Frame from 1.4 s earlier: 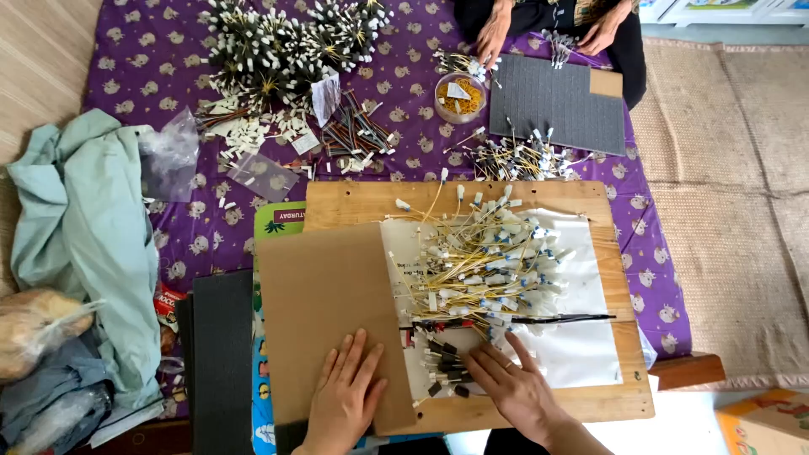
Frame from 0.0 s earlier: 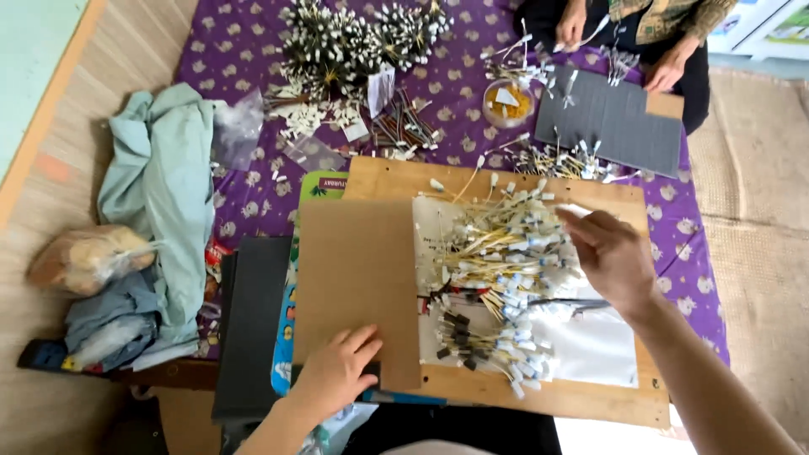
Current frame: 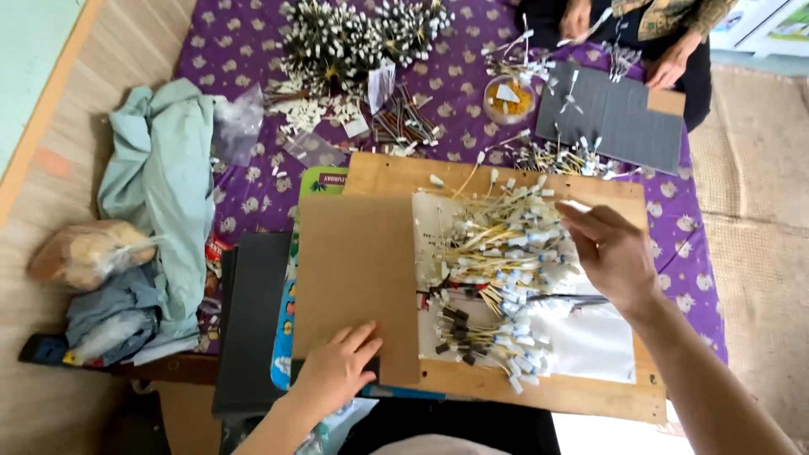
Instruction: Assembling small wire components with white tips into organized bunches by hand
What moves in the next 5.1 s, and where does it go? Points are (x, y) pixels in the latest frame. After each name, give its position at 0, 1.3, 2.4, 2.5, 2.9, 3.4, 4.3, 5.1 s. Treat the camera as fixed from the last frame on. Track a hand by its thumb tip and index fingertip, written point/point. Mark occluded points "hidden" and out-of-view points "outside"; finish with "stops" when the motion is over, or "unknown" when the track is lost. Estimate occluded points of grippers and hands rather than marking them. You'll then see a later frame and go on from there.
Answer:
yellow wire with white tips: (571, 206) (472, 285) (472, 283) (472, 282) (473, 298) (472, 318) (479, 325) hidden
small dark foam strip: hidden (463, 303) (467, 288) (464, 283) (467, 301) (467, 311) (456, 319) hidden
left hand: (371, 375)/(379, 342) (460, 318)/(451, 307) (457, 289)/(467, 316) (452, 290)/(487, 313) (455, 295)/(465, 285) (420, 284)/(449, 275) (460, 332)/(460, 310) (364, 359)/(366, 344)
right hand: (570, 225)/(563, 206) (472, 291)/(466, 286) (484, 284)/(479, 285) (485, 280)/(478, 283) (489, 299)/(482, 295) (489, 323)/(487, 329) (496, 232)/(481, 211) (542, 232)/(538, 244)

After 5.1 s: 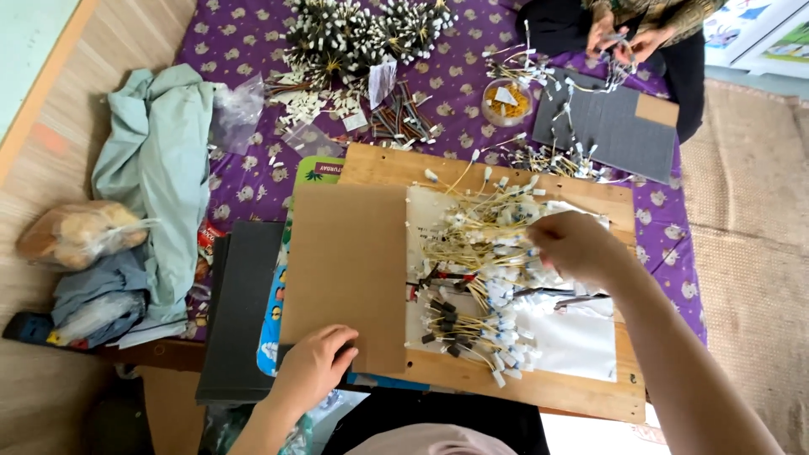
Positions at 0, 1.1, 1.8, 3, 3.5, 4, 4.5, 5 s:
bunch of yellow wires with white tips: (528, 240) (464, 257) (480, 260) (479, 261) (483, 271) (481, 270) (483, 265) (507, 265)
small dark foam strip: hidden hidden hidden hidden (456, 290) (452, 289) (460, 287) (459, 266)
left hand: (353, 349)/(356, 335) (427, 266)/(433, 270) (430, 272)/(428, 271) (397, 347)/(389, 332) (451, 301)/(446, 295) (452, 297)/(444, 296) (456, 279)/(454, 293) (412, 242)/(462, 261)
right hand: (534, 231)/(529, 243) (456, 270)/(454, 267) (471, 263)/(470, 268) (470, 268)/(460, 275) (460, 285)/(453, 274) (461, 288)/(454, 275) (467, 286)/(464, 273) (478, 283)/(485, 277)

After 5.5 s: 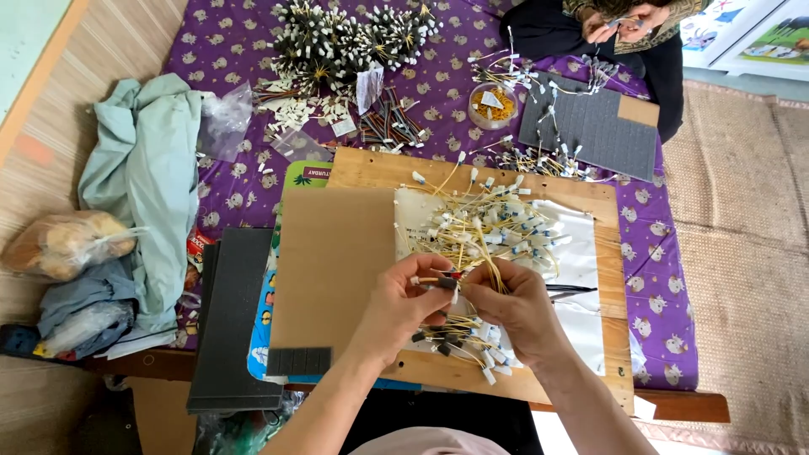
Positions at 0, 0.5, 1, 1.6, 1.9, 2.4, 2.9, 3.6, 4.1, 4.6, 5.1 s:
bunch of yellow wires with white tips: (492, 268) (481, 276) (477, 286) (503, 293) (471, 291) (463, 274) (468, 268) stops
small dark foam strip: (446, 283) (445, 288) (442, 306) (429, 309) hidden hidden hidden hidden hidden hidden hidden
small dark foam strip: hidden hidden hidden hidden hidden hidden hidden hidden (411, 291) (440, 290) (445, 284)
left hand: (458, 292)/(449, 264) (417, 265)/(432, 249) (452, 321)/(447, 274) (441, 315)/(443, 308) (430, 273)/(437, 270) (400, 289)/(401, 290) (331, 368)/(328, 363) (329, 385)/(292, 393) (412, 306)/(403, 295) (439, 298)/(431, 294) (447, 293)/(441, 289)
right hand: (462, 295)/(465, 287) (457, 299)/(463, 291) (453, 308)/(453, 309) (491, 296)/(479, 288) (452, 298)/(466, 312) (450, 280)/(459, 262) (454, 277)/(450, 277) (453, 277)/(451, 272) (453, 281)/(452, 269) (452, 280)/(451, 278) (452, 280)/(452, 278)

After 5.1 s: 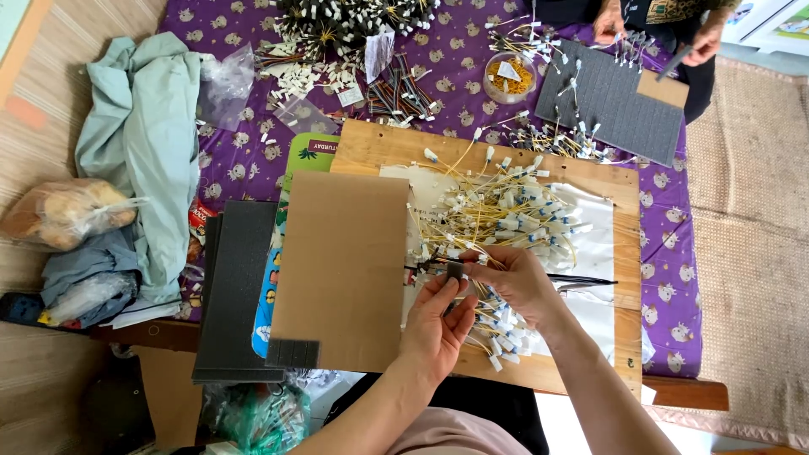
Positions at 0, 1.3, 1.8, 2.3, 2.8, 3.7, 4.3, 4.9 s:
bunch of yellow wires with white tips: (480, 254) (485, 251) (499, 257) (500, 268) (494, 271) (501, 281) (456, 244) (437, 254)
small dark foam strip: (454, 273) (455, 267) (464, 275) (457, 276) (463, 294) hidden hidden hidden
left hand: (456, 283)/(449, 278) (453, 270)/(466, 299) (458, 277)/(467, 259) (422, 250)/(444, 238) (466, 305)/(462, 257) (406, 288)/(409, 281) (393, 262)/(399, 259) (307, 368)/(314, 329)
right hand: (462, 269)/(462, 267) (467, 265)/(469, 260) (476, 269)/(481, 267) (475, 287)/(478, 278) (477, 286)/(478, 284) (501, 279)/(484, 279) (446, 255)/(446, 252) (448, 257)/(447, 255)

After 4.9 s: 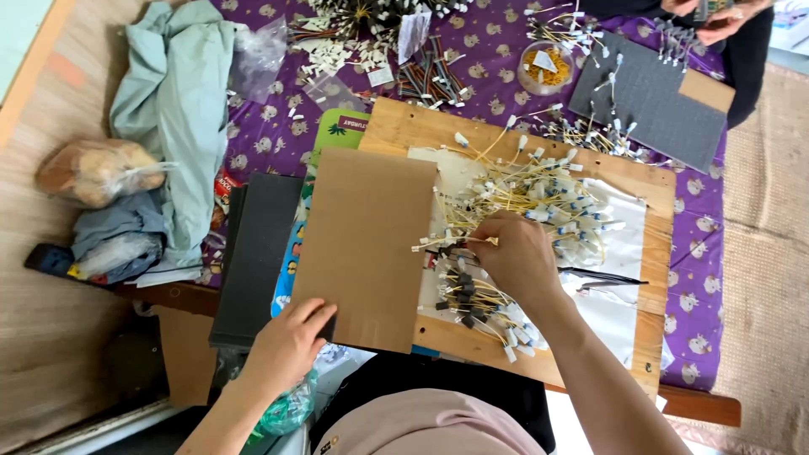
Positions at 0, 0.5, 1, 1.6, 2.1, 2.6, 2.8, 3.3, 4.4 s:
bunch of yellow wires with white tips: (463, 240) (481, 247) (490, 244) (480, 246) (491, 232) (502, 241) (501, 231) (491, 234) (510, 249)
small dark foam strip: hidden hidden hidden (418, 200) (446, 162) (457, 142) (442, 164) (428, 176) (499, 280)
left hand: (322, 342)/(332, 305) (326, 336)/(330, 303) (335, 366)/(307, 369) (433, 248)/(416, 208) (472, 226)/(446, 178) (481, 217)/(453, 157) (464, 224)/(441, 176) (456, 230)/(429, 191) (486, 284)/(480, 279)
right hand: (473, 244)/(472, 242) (481, 254)/(497, 250) (486, 242)/(491, 242) (492, 254)/(483, 243) (490, 243)/(484, 256) (495, 250)/(474, 276) (497, 242)/(495, 234) (482, 247)/(492, 237) (499, 252)/(501, 243)

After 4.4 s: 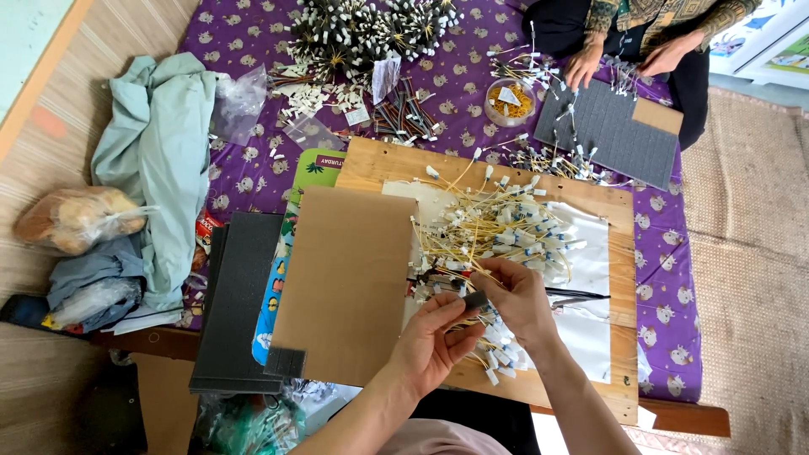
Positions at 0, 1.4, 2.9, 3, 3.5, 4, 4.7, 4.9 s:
bunch of yellow wires with white tips: (483, 270) (481, 265) (481, 274) (481, 272) (482, 256) (492, 262) (485, 285) (477, 288)
small dark foam strip: (474, 301) (454, 282) (453, 286) (454, 286) (453, 272) (463, 275) (445, 290) (444, 298)
left hand: (462, 306)/(456, 301) (454, 286)/(446, 283) (454, 268)/(446, 283) (454, 265)/(447, 280) (447, 279)/(473, 307) (456, 273)/(468, 259) (416, 265)/(428, 251) (427, 288)/(443, 277)
right hand: (472, 275)/(475, 266) (471, 276)/(469, 260) (467, 281)/(466, 265) (467, 282)/(464, 264) (467, 259)/(475, 274) (466, 269)/(463, 270) (464, 292)/(465, 284) (460, 295)/(459, 286)

